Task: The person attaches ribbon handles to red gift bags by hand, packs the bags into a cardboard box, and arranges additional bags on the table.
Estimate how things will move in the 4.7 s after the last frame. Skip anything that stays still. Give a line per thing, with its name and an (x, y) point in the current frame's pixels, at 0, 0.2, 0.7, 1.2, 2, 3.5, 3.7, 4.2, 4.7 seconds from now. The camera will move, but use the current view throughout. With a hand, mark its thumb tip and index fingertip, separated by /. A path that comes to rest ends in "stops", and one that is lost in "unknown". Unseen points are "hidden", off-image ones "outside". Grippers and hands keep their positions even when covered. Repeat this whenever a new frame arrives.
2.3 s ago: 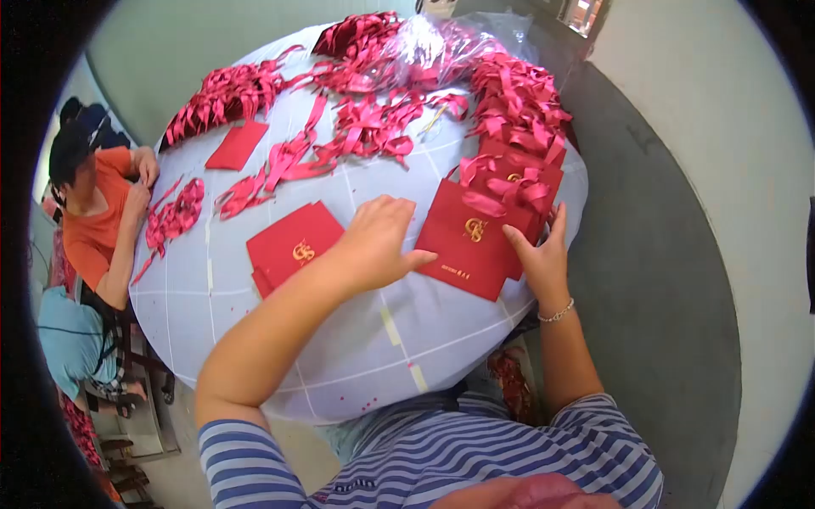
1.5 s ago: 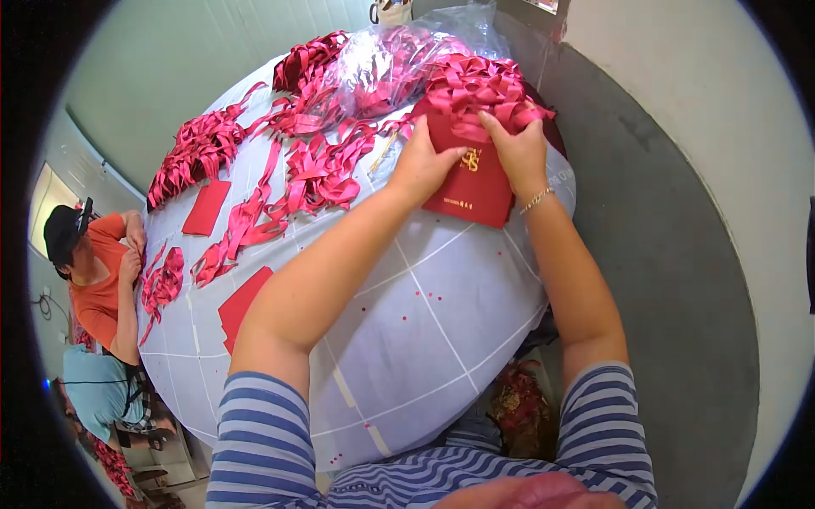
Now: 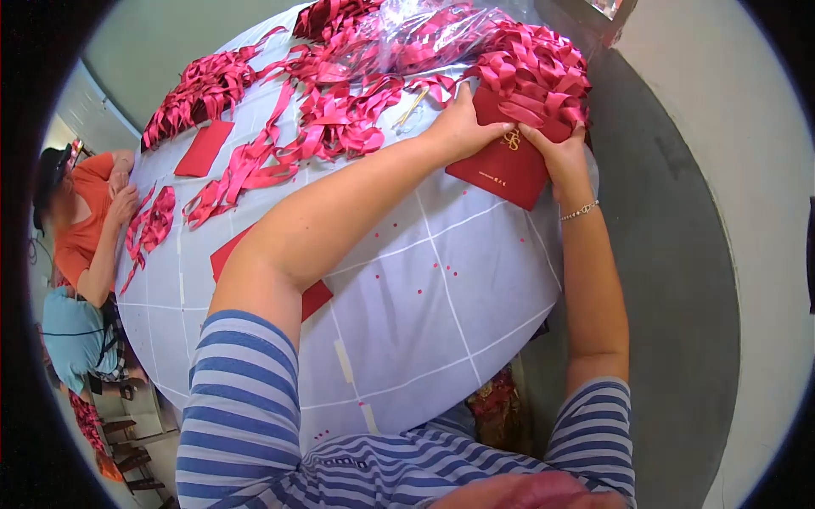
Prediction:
red gift bag with gold logo: (274, 280) (274, 280) (274, 280) (274, 290) (267, 309) (278, 332) (280, 333) (282, 340) (277, 334)
pink satin ribbon: hidden hidden hidden hidden (289, 184) (261, 254) stops
left hand: (510, 131)/(476, 92) (498, 145)/(465, 111) (263, 213)/(263, 175) (273, 317)/(236, 267) (263, 330)/(230, 275) (249, 325)/(239, 304) (251, 326)/(241, 303) (252, 320)/(243, 305) (243, 316)/(238, 304)
right hand: (520, 129)/(556, 113) (520, 138)/(559, 118) (438, 204)/(441, 174) (298, 210)/(299, 185) (302, 190)/(299, 184) (261, 313)/(259, 306) (255, 312)/(252, 307) (259, 314)/(260, 311) (253, 321)/(250, 315)

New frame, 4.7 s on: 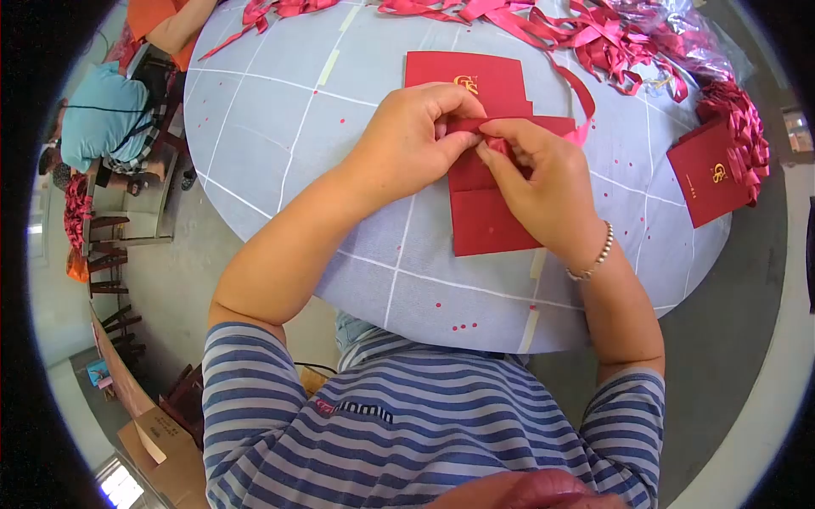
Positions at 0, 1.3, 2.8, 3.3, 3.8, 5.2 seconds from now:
red gift bag with gold logo: (502, 186) (506, 240) (486, 217) (479, 220) (482, 184) (477, 244)
pink satin ribbon: (586, 108) (595, 127) (552, 145) (524, 179) (494, 155) (516, 268)
left hand: (470, 140)/(478, 123) (500, 193)/(539, 179) (502, 130)/(511, 123) (505, 190)/(495, 165) (477, 128)/(463, 121) (505, 212)/(518, 199)
right hand: (493, 155)/(494, 146) (515, 170)/(517, 177) (622, 97)/(625, 98) (569, 144)/(549, 134) (530, 132)/(514, 116) (546, 189)/(551, 187)

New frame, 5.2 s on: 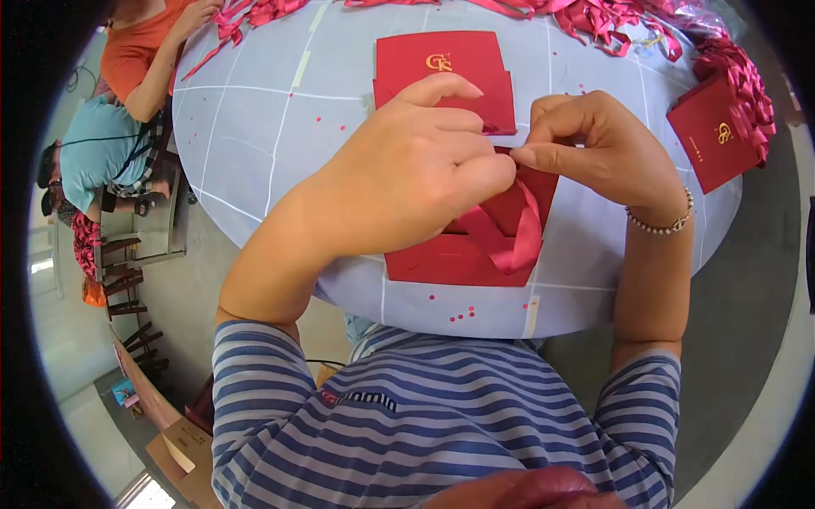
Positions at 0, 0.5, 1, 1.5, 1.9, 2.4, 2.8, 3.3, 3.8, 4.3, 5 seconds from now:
red gift bag with gold logo: (469, 227) (462, 240) (450, 252) (365, 173) (375, 196) (420, 157) (428, 166) (454, 158) (453, 157) (463, 168) (474, 170)
pink satin ribbon: (512, 248) (492, 214) (472, 136) (450, 110) (448, 112) (444, 64) (436, 66) (453, 61) stops
pink satin ribbon: hidden hidden hidden hidden (601, 36) (514, 75) (530, 70) (507, 63) (515, 64) (522, 62) (532, 64)
left hand: (480, 190)/(491, 174) (476, 168)/(478, 164) (403, 83)/(420, 90) (309, 5)/(323, 4) (391, 120)/(381, 112) (391, 39)/(370, 46) (414, 122)/(401, 82) (413, 121)/(416, 81) (419, 121)/(418, 88) (430, 123)/(429, 95) (438, 122)/(448, 94)
right hand: (524, 160)/(531, 158) (524, 89)/(512, 97) (527, 76)/(522, 88) (614, 64)/(610, 42) (605, 57)/(608, 54) (485, 80)/(494, 72) (475, 93)/(487, 88) (478, 99)/(486, 96) (448, 111)/(445, 104) (459, 113)/(465, 117) (463, 133)/(475, 132)

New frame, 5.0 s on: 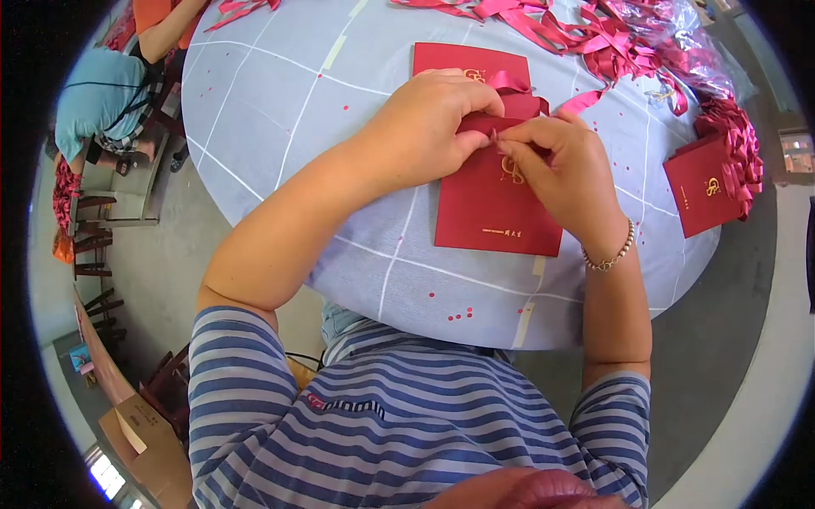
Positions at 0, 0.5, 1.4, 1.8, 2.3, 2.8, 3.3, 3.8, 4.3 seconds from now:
red gift bag with gold logo: (500, 187) (504, 185) (520, 230) (496, 221) (493, 226) (488, 234) (488, 205) (477, 187) (477, 191)
pink satin ribbon: (516, 87) (516, 87) (575, 163) (536, 128) (538, 141) (530, 141) (522, 112) (507, 97) (512, 98)
pink satin ribbon: (576, 104) (577, 97) (546, 150) (514, 147) (559, 131) (577, 169) (543, 226) (496, 171) (492, 172)
left hand: (478, 136)/(494, 112) (483, 140)/(508, 112) (497, 182)/(533, 154) (469, 164)/(493, 143) (483, 212)/(505, 159) (505, 177)/(487, 172) (490, 153)/(487, 149) (487, 127)/(479, 121) (485, 130)/(479, 120)
right hand: (500, 151)/(510, 152) (512, 138)/(522, 128) (619, 72)/(609, 74) (546, 123)/(556, 153) (609, 84)/(593, 63) (643, 190)/(605, 152) (616, 250)/(588, 242) (538, 143)/(525, 131) (520, 139)/(525, 134)

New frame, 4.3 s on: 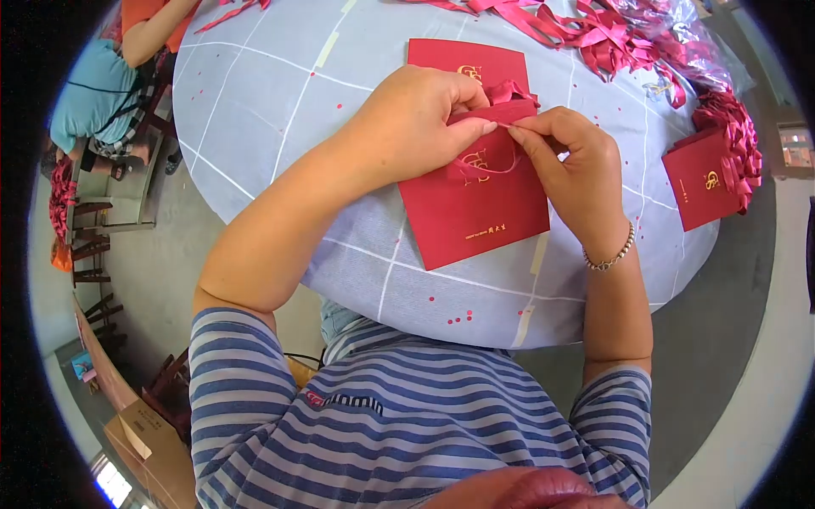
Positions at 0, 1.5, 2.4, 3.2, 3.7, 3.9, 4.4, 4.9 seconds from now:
red gift bag with gold logo: (475, 188) (472, 202) (479, 226) (491, 215) (571, 194) (673, 172) (696, 186) (696, 186)
pink satin ribbon: (509, 93) (515, 98) (535, 143) (537, 121) (607, 96) (718, 133) (736, 176) hidden
pink satin ribbon: (490, 169) (484, 188) (513, 228) (499, 163) (561, 147) (702, 147) (719, 180) (719, 180)
left hand: (483, 126)/(475, 117) (490, 134)/(495, 129) (495, 196)/(517, 185) (503, 148)/(498, 151) (534, 147)/(550, 122) (506, 128)/(530, 113) (517, 170)/(524, 161) (504, 147)/(504, 140)
right hand: (518, 135)/(523, 131) (518, 141)/(525, 145) (541, 166)/(555, 172) (577, 106)/(566, 132) (635, 162)/(644, 178) (725, 188)/(720, 191) (716, 224)/(724, 226) (580, 98)/(580, 118)

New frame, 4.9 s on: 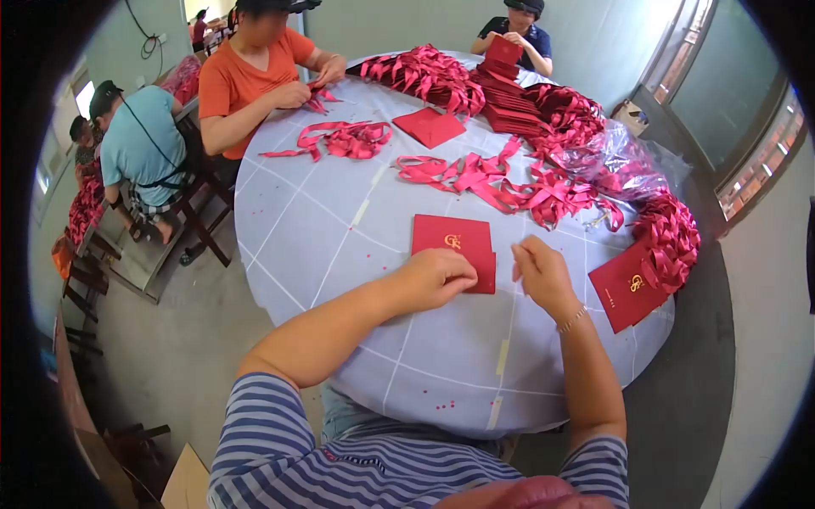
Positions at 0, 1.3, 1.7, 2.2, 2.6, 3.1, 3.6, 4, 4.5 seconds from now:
red gift bag with gold logo: (453, 252) (452, 276) (452, 282) (453, 284) (454, 283) (453, 283) (458, 284) (453, 282) (451, 283)
pink satin ribbon: hidden hidden (448, 170) (511, 182) (577, 176) (484, 218) (493, 224) (486, 227) (486, 227)
bunch of loose pink ribbons: (474, 173) (474, 173) (456, 169) (479, 173) (488, 190) stops
left hand: (471, 285)/(471, 281) (437, 262)/(440, 229) (437, 267)/(433, 239) (434, 268)/(438, 241) (429, 265)/(440, 239) (431, 264)/(439, 239) (428, 262)/(430, 252) (425, 250)/(426, 245) (426, 248)/(426, 244)
right hand: (517, 249)/(520, 261) (493, 213)/(501, 210) (445, 160)/(458, 169) (528, 166)/(535, 169) (608, 145)/(603, 140) (449, 229)/(447, 224) (464, 225)/(459, 219) (449, 246)/(448, 244) (446, 243)/(452, 244)

